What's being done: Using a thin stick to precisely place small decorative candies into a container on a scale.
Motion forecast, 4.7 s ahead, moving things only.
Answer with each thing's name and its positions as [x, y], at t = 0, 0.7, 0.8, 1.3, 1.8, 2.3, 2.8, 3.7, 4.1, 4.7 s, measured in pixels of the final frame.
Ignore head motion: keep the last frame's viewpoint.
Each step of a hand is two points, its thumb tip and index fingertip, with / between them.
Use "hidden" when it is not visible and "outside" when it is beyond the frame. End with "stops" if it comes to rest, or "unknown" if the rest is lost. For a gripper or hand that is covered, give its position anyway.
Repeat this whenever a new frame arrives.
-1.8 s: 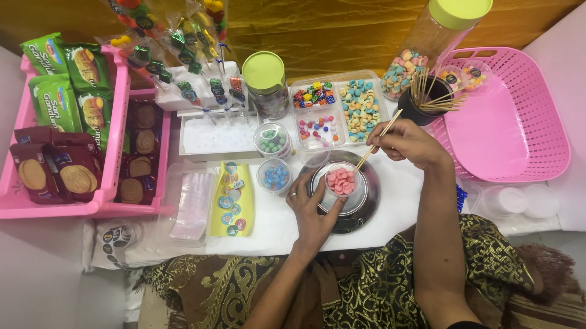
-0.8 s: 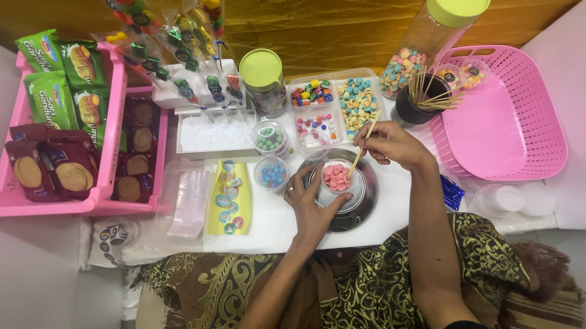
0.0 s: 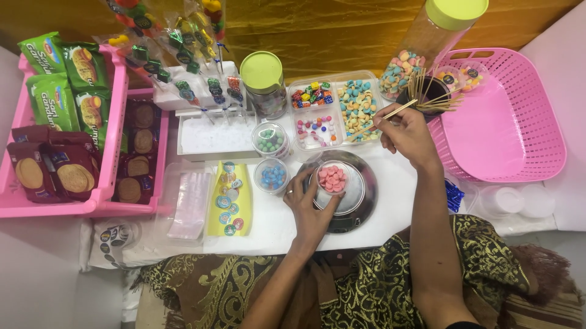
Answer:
pair of thin wooden sticks: [382, 120] [387, 115] [389, 115] [395, 116] [395, 113] [394, 115] [398, 107] [388, 112] [385, 114] [383, 113]
right hand: [376, 122]/[376, 119] [382, 117]/[381, 114] [386, 115]/[382, 115] [398, 116]/[395, 113] [396, 115]/[393, 112] [390, 116]/[388, 113] [396, 107]/[392, 104] [389, 114]/[385, 110] [386, 116]/[381, 112] [383, 115]/[380, 115]

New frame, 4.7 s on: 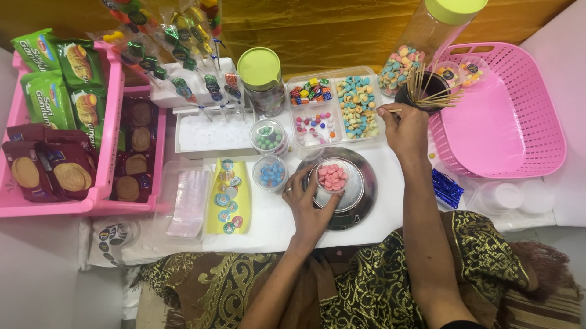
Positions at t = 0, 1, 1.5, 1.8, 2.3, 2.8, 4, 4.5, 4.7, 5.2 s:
pair of thin wooden sticks: [382, 111] [371, 141] [375, 131] [392, 107] [385, 116] [383, 133] [379, 142] stops
clear lidded cup of pink candies: [331, 177] [331, 177] [330, 175] [330, 176] [330, 173] [332, 175] [336, 182] [336, 180] [336, 182] [338, 187]
left hand: [344, 192]/[322, 167] [344, 191]/[322, 166] [343, 190]/[321, 164] [343, 190]/[321, 165] [342, 190]/[320, 164] [344, 191]/[323, 166] [346, 197]/[328, 172] [348, 199]/[327, 169] [346, 198]/[328, 170] [350, 211]/[326, 171]
right hand: [382, 113]/[379, 114] [378, 134]/[371, 138] [381, 120]/[378, 126] [390, 108]/[386, 112] [378, 116]/[375, 114] [389, 142]/[397, 124] [341, 163]/[334, 166] [348, 189]/[341, 160] [347, 189]/[340, 160] [348, 171]/[338, 182]

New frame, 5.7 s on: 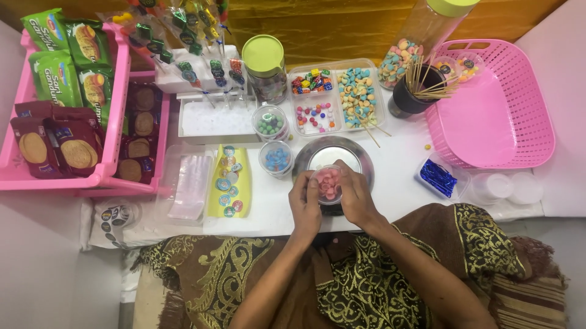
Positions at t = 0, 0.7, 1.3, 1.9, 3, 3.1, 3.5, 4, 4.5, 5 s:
clear lidded cup of pink candies: [327, 184] [326, 189] [327, 194] [318, 186] [278, 158] [275, 156] [278, 155] [271, 155] stops
left hand: [314, 178]/[327, 180] [311, 175]/[323, 186] [316, 172]/[323, 188] [308, 169]/[314, 181] [296, 168]/[262, 149] [293, 166]/[260, 147] [303, 171]/[260, 147] [295, 164]/[258, 148] [297, 195]/[256, 183] [354, 200]/[318, 162]
right hand: [342, 165]/[326, 184] [338, 170]/[324, 188] [330, 168]/[328, 193] [327, 171]/[323, 188] [337, 152]/[344, 135] [341, 150]/[346, 136] [342, 150]/[346, 139] [349, 149]/[349, 144] [359, 150]/[352, 148] [359, 150]/[351, 151]

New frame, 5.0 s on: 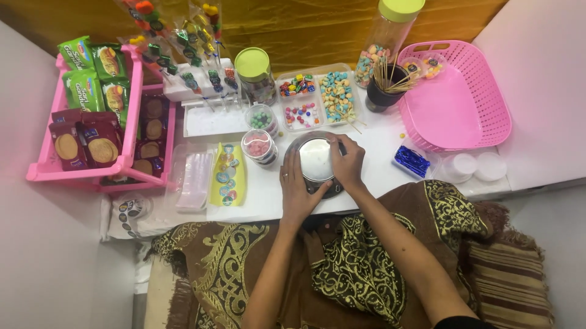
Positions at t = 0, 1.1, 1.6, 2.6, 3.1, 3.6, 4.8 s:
clear plastic cup, nearly empty: [460, 165] [460, 165] [460, 165] [471, 170] [472, 166] [506, 136] [314, 156]
left hand: [332, 184]/[299, 152] [336, 184]/[295, 151] [334, 180]/[293, 149] [175, 231]/[169, 239] [193, 222]/[188, 220] [220, 212]/[215, 209] [325, 170]/[305, 141]
right hand: [333, 138]/[327, 140] [334, 138]/[328, 141] [391, 149]/[391, 151] [464, 169]/[482, 163] [460, 168]/[485, 156] [495, 147]/[528, 124] [377, 115]/[363, 100]

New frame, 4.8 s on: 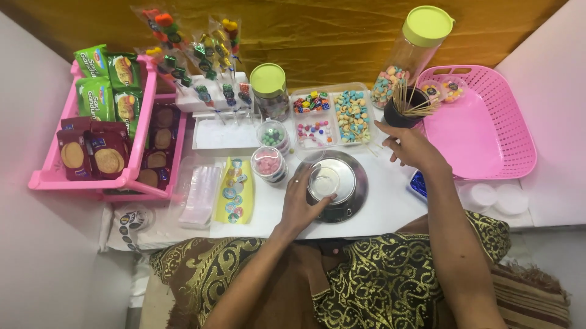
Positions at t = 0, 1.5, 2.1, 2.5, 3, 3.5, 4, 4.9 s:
pair of thin wooden sticks: [374, 143] [375, 125] [375, 121] [366, 149] [353, 156] [376, 132] [369, 122] [390, 119]
right hand: [391, 143]/[376, 126] [366, 127]/[362, 121] [368, 122]/[367, 120] [365, 154]/[359, 149] [354, 160]/[350, 160] [368, 138]/[363, 132] [364, 126]/[360, 119] [373, 129]/[369, 123]

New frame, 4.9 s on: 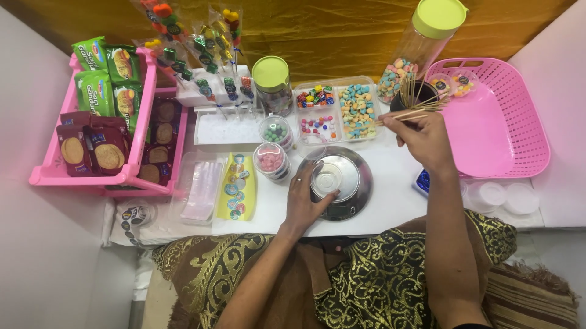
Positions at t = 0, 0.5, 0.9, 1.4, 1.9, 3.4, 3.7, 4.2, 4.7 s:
pair of thin wooden sticks: [403, 115] [398, 117] [375, 120] [376, 117] [377, 117] [363, 113] [365, 113] [367, 114] [383, 125]
right hand: [383, 124]/[380, 118] [383, 123]/[382, 116] [369, 122]/[364, 117] [370, 118]/[367, 117] [373, 117]/[369, 114] [357, 114]/[354, 109] [359, 114]/[357, 109] [362, 114]/[359, 110] [372, 133]/[365, 128]

